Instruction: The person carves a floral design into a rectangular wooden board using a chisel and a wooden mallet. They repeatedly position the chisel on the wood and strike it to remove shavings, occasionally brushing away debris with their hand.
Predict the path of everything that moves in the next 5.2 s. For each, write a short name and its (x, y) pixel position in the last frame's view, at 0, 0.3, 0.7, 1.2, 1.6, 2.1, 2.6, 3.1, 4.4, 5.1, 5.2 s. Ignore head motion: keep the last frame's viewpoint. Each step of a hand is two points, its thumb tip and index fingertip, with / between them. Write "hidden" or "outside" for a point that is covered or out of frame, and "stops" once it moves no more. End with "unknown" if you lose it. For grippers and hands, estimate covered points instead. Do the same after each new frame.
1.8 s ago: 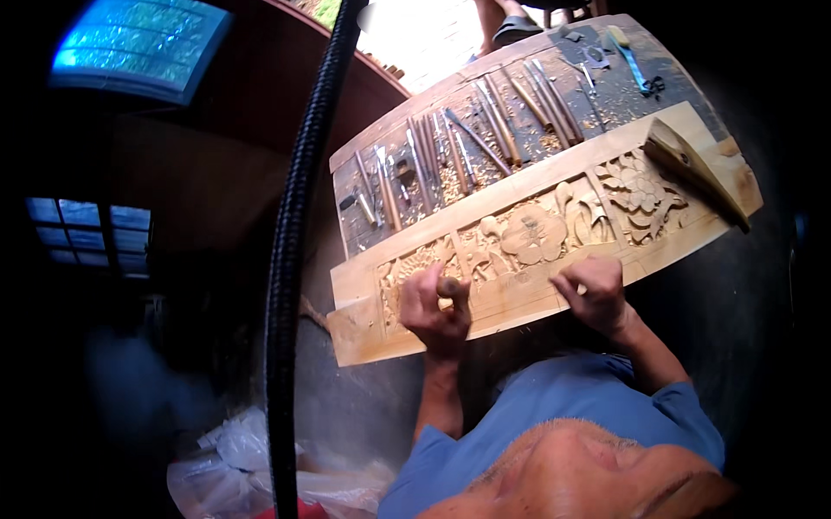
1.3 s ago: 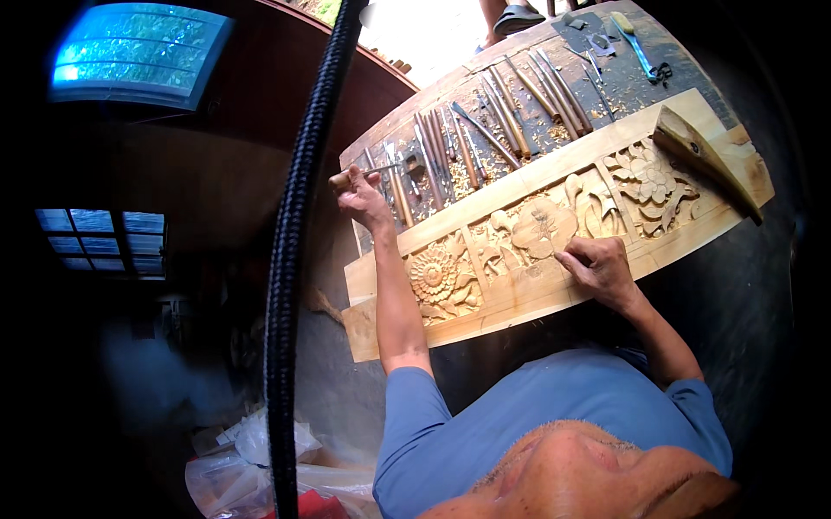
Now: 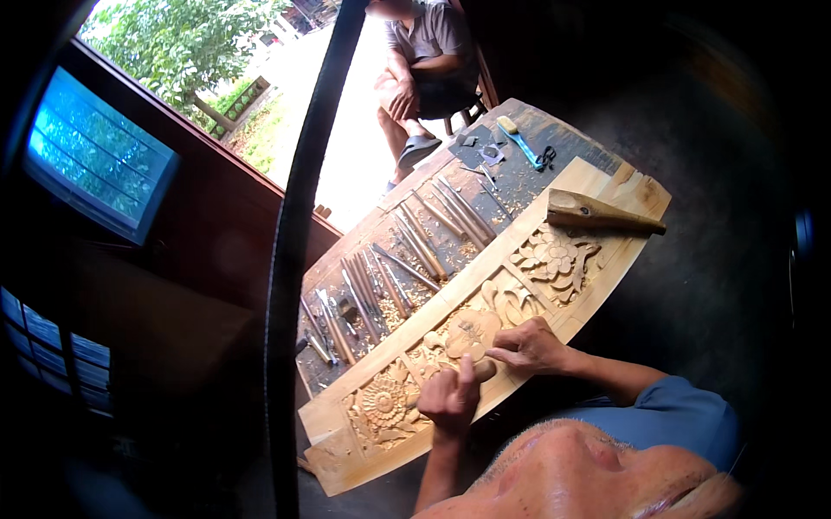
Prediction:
wooden-handled chisel with flared blade: (452, 385) (473, 405) (474, 403) (475, 403) (474, 406) (472, 414) (449, 407) stops
left hand: (473, 360)/(464, 357) (493, 393)/(485, 373) (491, 391)/(483, 375) (495, 377)/(484, 377) (489, 381)/(481, 380) (491, 383)/(486, 392) (464, 385)/(457, 382) stops
right hand: (490, 354)/(498, 350) (492, 352)/(503, 349) (490, 351)/(502, 349) (409, 315)/(383, 241) (364, 362)/(334, 264) (421, 388)/(406, 367) (508, 360)/(501, 341) (500, 363)/(495, 335) stops

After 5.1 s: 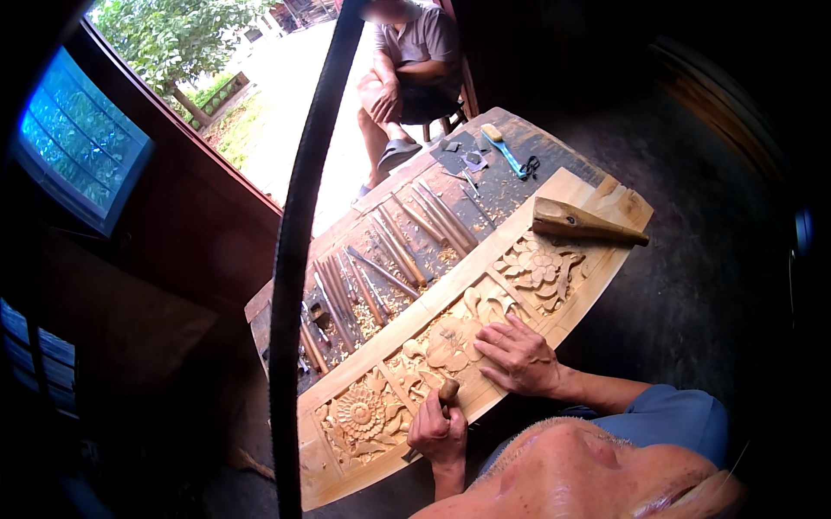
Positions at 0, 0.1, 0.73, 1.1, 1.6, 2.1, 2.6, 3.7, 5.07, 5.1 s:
wooden-handled chisel with flared blade: (432, 416) (432, 417) (433, 417) (433, 416) (434, 416) (431, 420) (485, 426) (506, 407) (326, 271) (327, 271)
left hand: (445, 401)/(438, 388) (445, 401)/(438, 388) (445, 401)/(438, 388) (445, 399)/(438, 386) (445, 401)/(438, 388) (444, 405)/(434, 388) (505, 414)/(495, 388) (501, 412)/(496, 394) (428, 407)/(418, 407) (428, 407)/(419, 407)
right hand: (484, 371)/(480, 345) (485, 371)/(480, 344) (484, 371)/(480, 345) (484, 369)/(479, 343) (484, 369)/(480, 344) (485, 369)/(477, 344) (508, 418)/(499, 384) (495, 424)/(493, 400) (317, 266)/(319, 265) (318, 267)/(319, 265)

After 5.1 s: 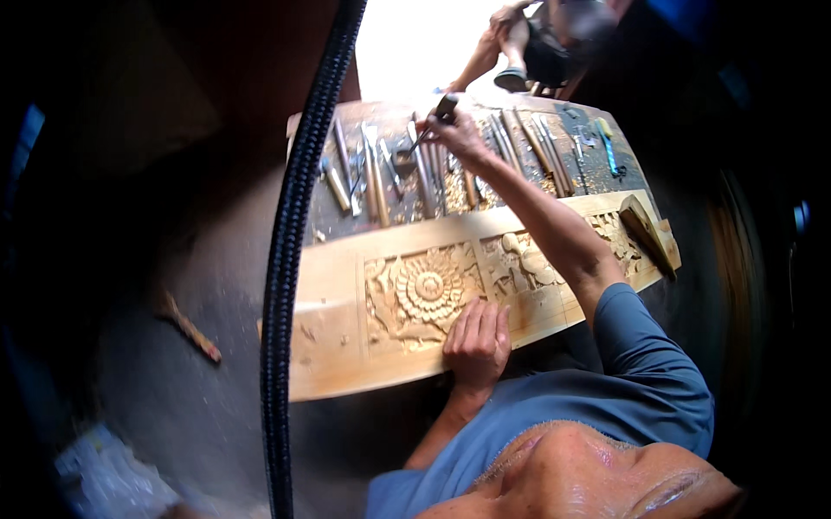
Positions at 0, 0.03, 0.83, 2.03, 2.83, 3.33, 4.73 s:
wooden-handled chisel with flared blade: (430, 127) (429, 128) (502, 236) (473, 284) (470, 288) (464, 292) (461, 294)
left hand: (500, 310)/(493, 305) (500, 310)/(492, 306) (467, 306)/(465, 302) (380, 352)/(349, 352) unknown
right hand: (426, 118)/(424, 118) (425, 118)/(423, 118) (475, 233)/(466, 214) (454, 295)/(436, 282) (451, 302)/(430, 291) (447, 302)/(423, 291) (444, 310)/(423, 296)

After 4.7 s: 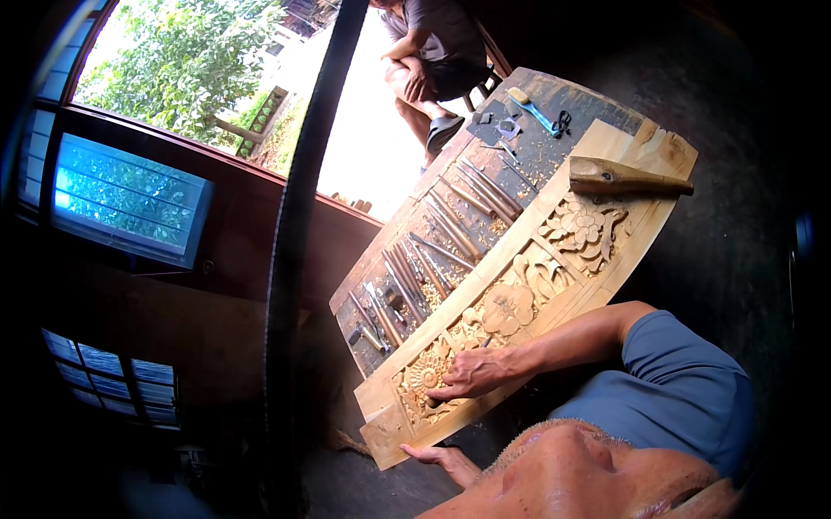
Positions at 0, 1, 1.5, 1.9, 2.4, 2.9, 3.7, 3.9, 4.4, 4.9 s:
wooden-handled chisel with flared blade: (464, 371) (463, 366) (466, 378) (473, 370) (477, 361) (478, 366) (474, 369) stops
right hand: (454, 389)/(427, 389) (469, 388)/(435, 379) (469, 406)/(443, 397) (474, 397)/(444, 384) (471, 396)/(447, 389) (475, 397)/(453, 391) (468, 393)/(450, 389) (469, 392)/(449, 389) (465, 405)/(447, 399) (532, 363)/(519, 352)

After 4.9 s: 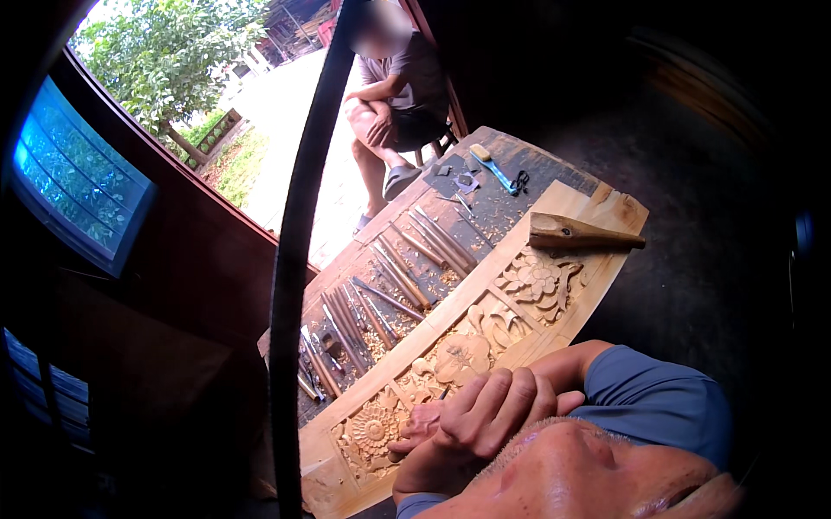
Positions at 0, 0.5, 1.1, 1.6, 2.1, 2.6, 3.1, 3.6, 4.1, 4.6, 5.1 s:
wooden-handled chisel with flared blade: (423, 422) (424, 422) (434, 436) (442, 435) (444, 436) (445, 437) (428, 421) (409, 401) (403, 397) stops
left hand: (569, 388)/(532, 382) (578, 388)/(536, 386) (536, 438)/(516, 437) (378, 441)/(383, 457) (361, 381)/(374, 399) (361, 384)/(368, 408) (363, 385)/(371, 403) (323, 392)/(388, 387) (330, 391)/(404, 381) stops
right hand: (486, 411)/(472, 401) (489, 420)/(472, 410) (434, 463)/(412, 457) (437, 456)/(407, 466) (440, 457)/(411, 462) (440, 459)/(409, 463) (436, 458)/(409, 461) (385, 417)/(377, 409) (372, 413)/(356, 388) stops

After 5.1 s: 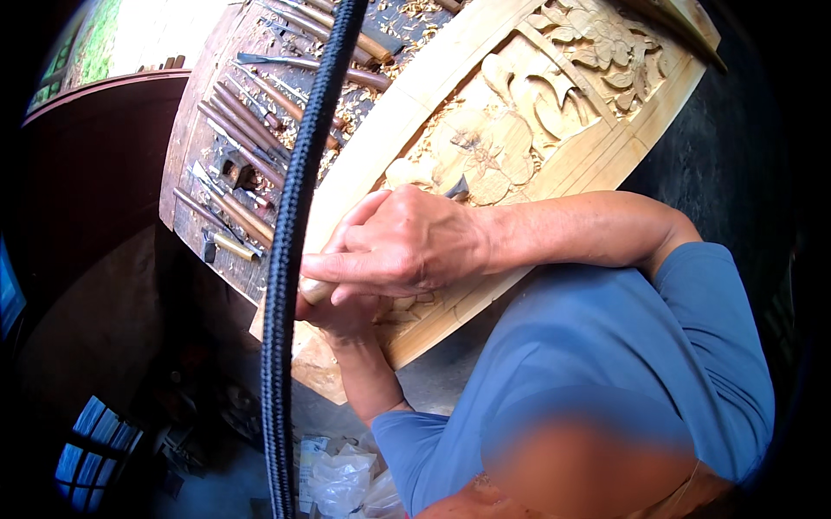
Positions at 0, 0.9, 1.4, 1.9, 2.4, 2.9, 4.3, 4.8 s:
wooden-handled chisel with flared blade: (388, 240) (388, 230) (390, 228) (394, 228) (392, 224) (393, 246) (391, 233) (395, 233)
left hand: (262, 315)/(375, 195) (265, 269)/(343, 203) (260, 267)/(355, 208) (274, 266)/(366, 199) (267, 272)/(372, 189) (258, 320)/(369, 208) (271, 275)/(360, 205) (279, 272)/(366, 203)
right hand: (342, 294)/(302, 259) (341, 280)/(310, 243) (338, 272)/(306, 239) (346, 275)/(309, 238) (346, 272)/(306, 240) (348, 298)/(309, 273) (343, 280)/(301, 248) (349, 279)/(304, 247)

